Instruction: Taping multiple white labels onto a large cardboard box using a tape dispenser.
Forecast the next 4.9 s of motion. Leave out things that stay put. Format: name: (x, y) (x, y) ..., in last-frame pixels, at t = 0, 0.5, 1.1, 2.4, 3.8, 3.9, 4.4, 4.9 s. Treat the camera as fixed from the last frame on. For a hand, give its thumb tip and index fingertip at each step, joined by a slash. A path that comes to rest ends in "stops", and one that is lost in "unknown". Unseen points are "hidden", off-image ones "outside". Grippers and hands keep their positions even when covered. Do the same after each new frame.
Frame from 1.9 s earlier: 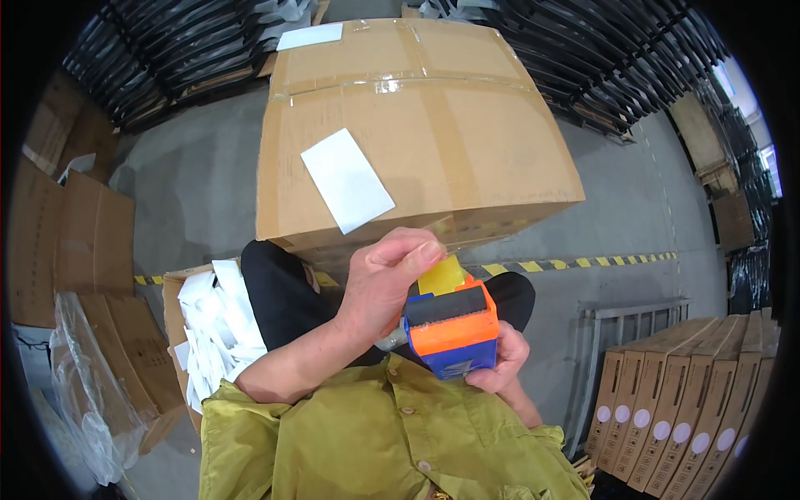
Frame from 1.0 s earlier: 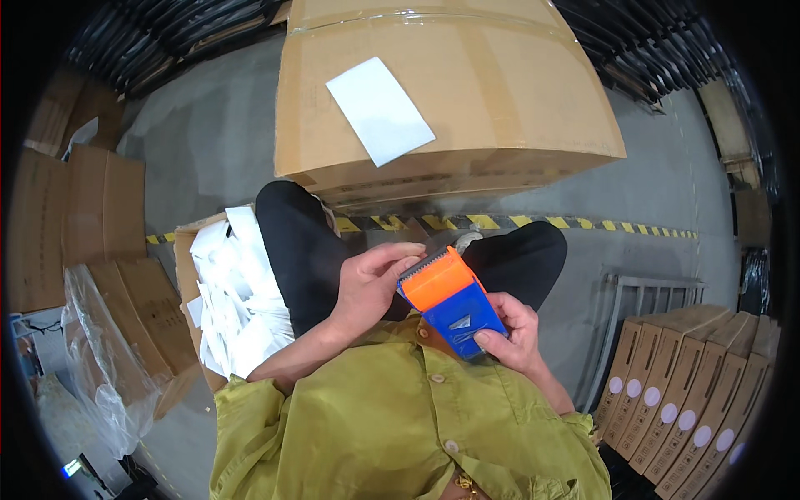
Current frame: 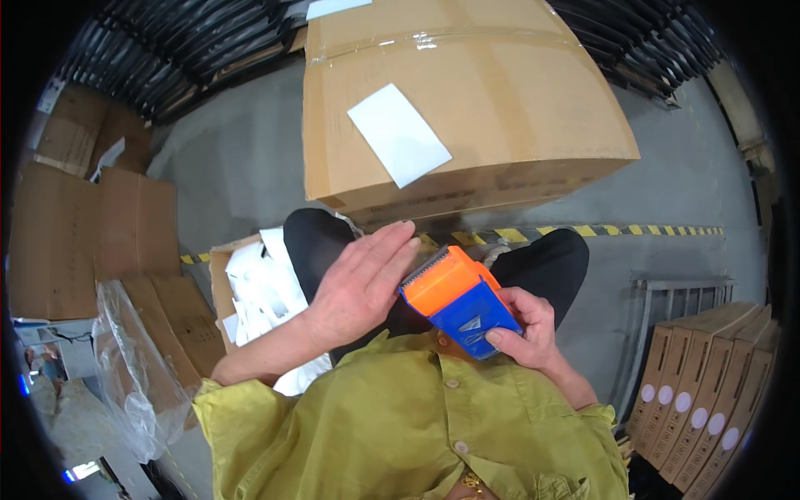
blue and orange tape dispenser with tape roll: (460, 301) (466, 303) (478, 317) (570, 266) (534, 277) (532, 278) (522, 284) (515, 312)
left hand: (395, 278)/(413, 244) (391, 252)/(405, 214) (404, 275)/(403, 196) (477, 266)/(483, 208) (505, 241)/(506, 246) (502, 246)/(501, 247) (491, 253)/(489, 245) (489, 288)/(482, 283)
right hand: (486, 337)/(490, 303) (495, 343)/(495, 305) (492, 368)/(509, 329) (608, 239)/(571, 217) (585, 268)/(550, 245) (584, 271)/(550, 247) (582, 289)/(536, 262) (557, 335)/(535, 301)

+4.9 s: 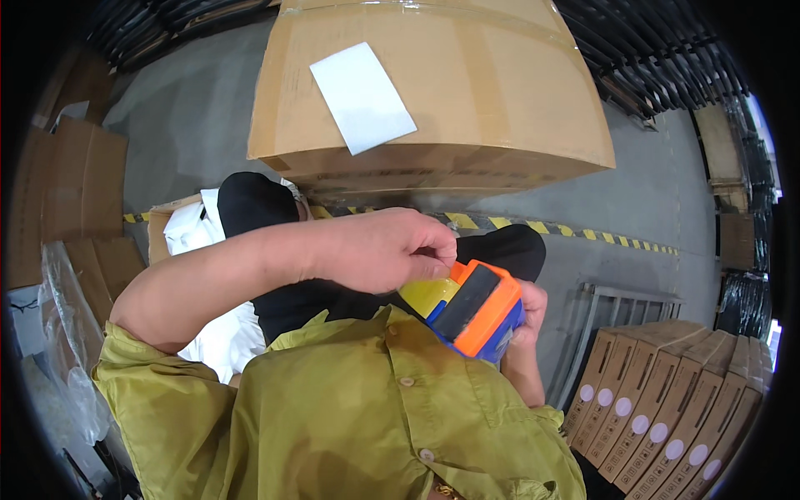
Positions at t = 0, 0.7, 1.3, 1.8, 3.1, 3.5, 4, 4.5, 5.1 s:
blue and orange tape dispenser with tape roll: (468, 306) (460, 321) (461, 329) (461, 329) (459, 329) (457, 329) (456, 328) (456, 325) (465, 309)
left hand: (444, 279)/(435, 271) (433, 318)/(451, 314) (441, 266)/(468, 250) (448, 273)/(473, 265) (455, 273)/(468, 264) (451, 274)/(461, 270) (435, 281)/(448, 278) (441, 279)/(438, 273) (436, 254)/(440, 237)
right hand: (512, 336)/(490, 296) (476, 362)/(484, 331) (477, 374)/(477, 340) (474, 373)/(479, 339) (469, 373)/(476, 337) (469, 370)/(476, 337) (470, 372)/(474, 336) (472, 368)/(477, 332) (478, 346)/(485, 315)

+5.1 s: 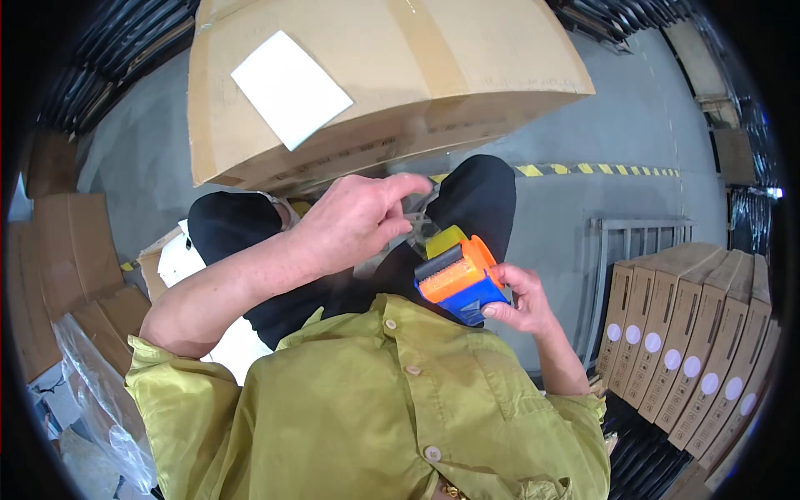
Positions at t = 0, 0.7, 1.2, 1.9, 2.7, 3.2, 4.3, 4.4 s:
blue and orange tape dispenser with tape roll: (460, 278) (450, 272) (459, 287) (441, 274) (440, 255) (461, 241) (441, 273) (437, 273)
left hand: (409, 229)/(409, 210) (406, 234)/(400, 227) (390, 204)/(382, 203) (365, 345)/(388, 353) (462, 380)/(477, 374) (456, 369)/(463, 357) (404, 446)/(412, 439) (402, 441)/(411, 437)
right hand: (481, 315)/(483, 280) (473, 295)/(472, 270) (484, 316)/(476, 286) (463, 326)/(465, 284) (450, 294)/(456, 263) (460, 278)/(475, 248) (452, 318)/(470, 282) (450, 323)/(469, 283)

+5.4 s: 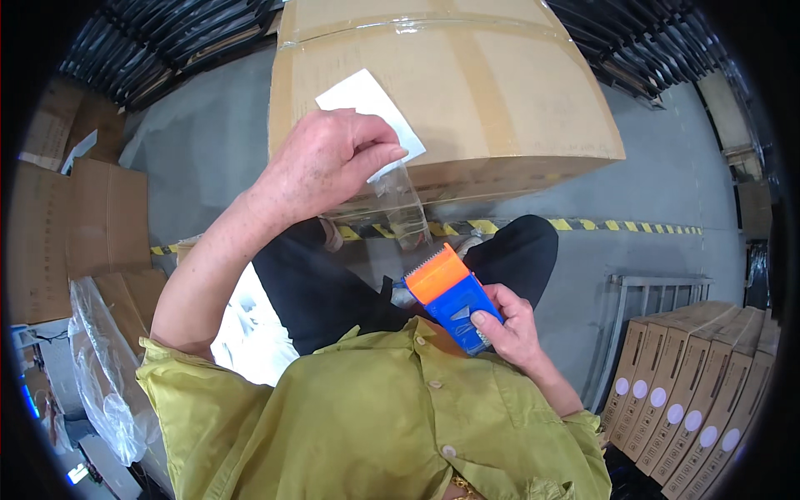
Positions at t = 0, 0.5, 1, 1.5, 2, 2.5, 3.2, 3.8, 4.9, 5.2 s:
blue and orange tape dispenser with tape roll: (455, 297) (451, 251) (447, 235) (445, 226) (448, 243) (452, 275) (470, 294) (474, 266) (468, 262) (469, 261)
white rectangular label: (371, 120) (371, 120) (371, 120) (371, 120) (367, 129) (379, 135) (391, 115) (461, 128) (324, 6) (322, 3)
left hand: (395, 151)/(386, 150) (364, 81)/(358, 85) (369, 90)/(363, 88) (368, 96)/(363, 75) (342, 192)/(365, 213) (407, 174)/(415, 181) (419, 166)/(426, 172) (364, 146)/(372, 94) (310, 17)/(304, 13) (308, 16)/(297, 12)
right hand: (474, 316)/(474, 302) (479, 278)/(464, 252) (459, 245)/(456, 232) (453, 230)/(455, 235) (466, 255)/(460, 244) (466, 315)/(473, 282) (485, 323)/(485, 303) (499, 263)/(486, 265) (485, 259)/(478, 267) (484, 261)/(479, 269)

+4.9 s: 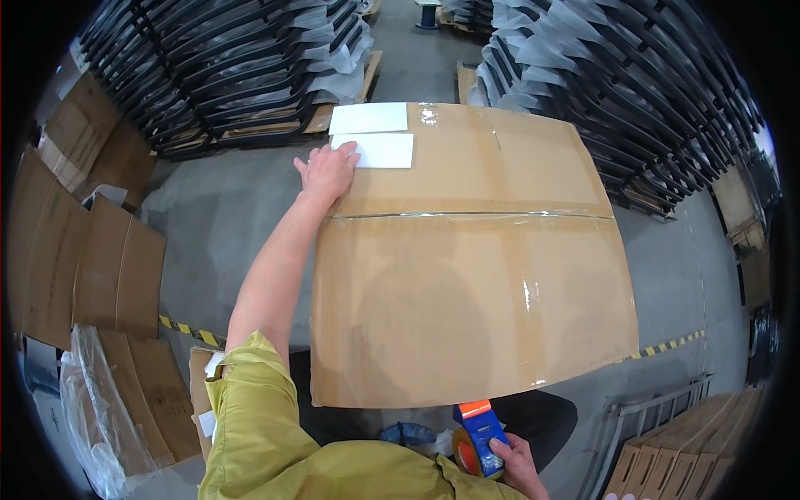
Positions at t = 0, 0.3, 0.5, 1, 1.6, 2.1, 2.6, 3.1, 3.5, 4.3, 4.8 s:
blue and orange tape dispenser with tape roll: (479, 439) (480, 438) (479, 441) (455, 445) (450, 456) (492, 471) (508, 474) (489, 479) (478, 476) (477, 480) (505, 471)
white rectangular label: hidden hidden hidden hidden hidden (333, 357) (414, 374) stops
left hand: (358, 159)/(351, 148) (355, 157)/(343, 145) (351, 151)/(344, 140) (215, 368)/(207, 360) (295, 414)/(274, 398) (291, 361)/(260, 320) (480, 483)/(488, 452) (472, 482)/(474, 476) (460, 460)/(457, 467) (459, 456)/(453, 457) (424, 342)/(412, 341)
right hand: (494, 440)/(486, 442) (493, 441)/(487, 443) (492, 444)/(486, 446) (471, 461)/(464, 443) (463, 475)/(465, 454) (515, 499)/(505, 463) outside/(520, 462) outside/(502, 470) outside/(494, 469) outside/(495, 478) (521, 499)/(520, 471)

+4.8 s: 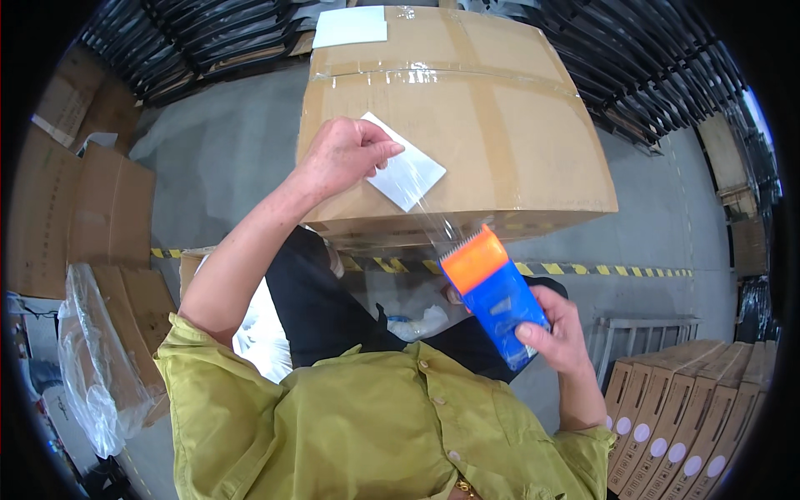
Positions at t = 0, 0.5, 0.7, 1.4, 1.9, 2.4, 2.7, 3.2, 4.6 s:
blue and orange tape dispenser with tape roll: (495, 296) (484, 235) (479, 228) (475, 255) (462, 295) (462, 320) (470, 335) (463, 313) (469, 312)
white rectangular label: (398, 165) (398, 165) (398, 165) (386, 173) (389, 196) (383, 189) (372, 183) (520, 342) (340, 55)
left hand: (399, 148)/(389, 156) (378, 132)/(368, 132) (373, 132)/(365, 132) (308, 116)/(300, 100) (409, 221)/(417, 225) (396, 209)/(409, 216) (384, 203)/(398, 209) (455, 345)/(471, 339) (289, 74)/(270, 51)
right hand: (518, 331)/(512, 303) (504, 241)/(494, 238) (496, 228)/(488, 230) (492, 260)/(480, 259) (477, 316)/(474, 306) (479, 357)/(480, 328) (484, 370)/(484, 343) (484, 305)/(470, 302) (488, 307)/(481, 310)

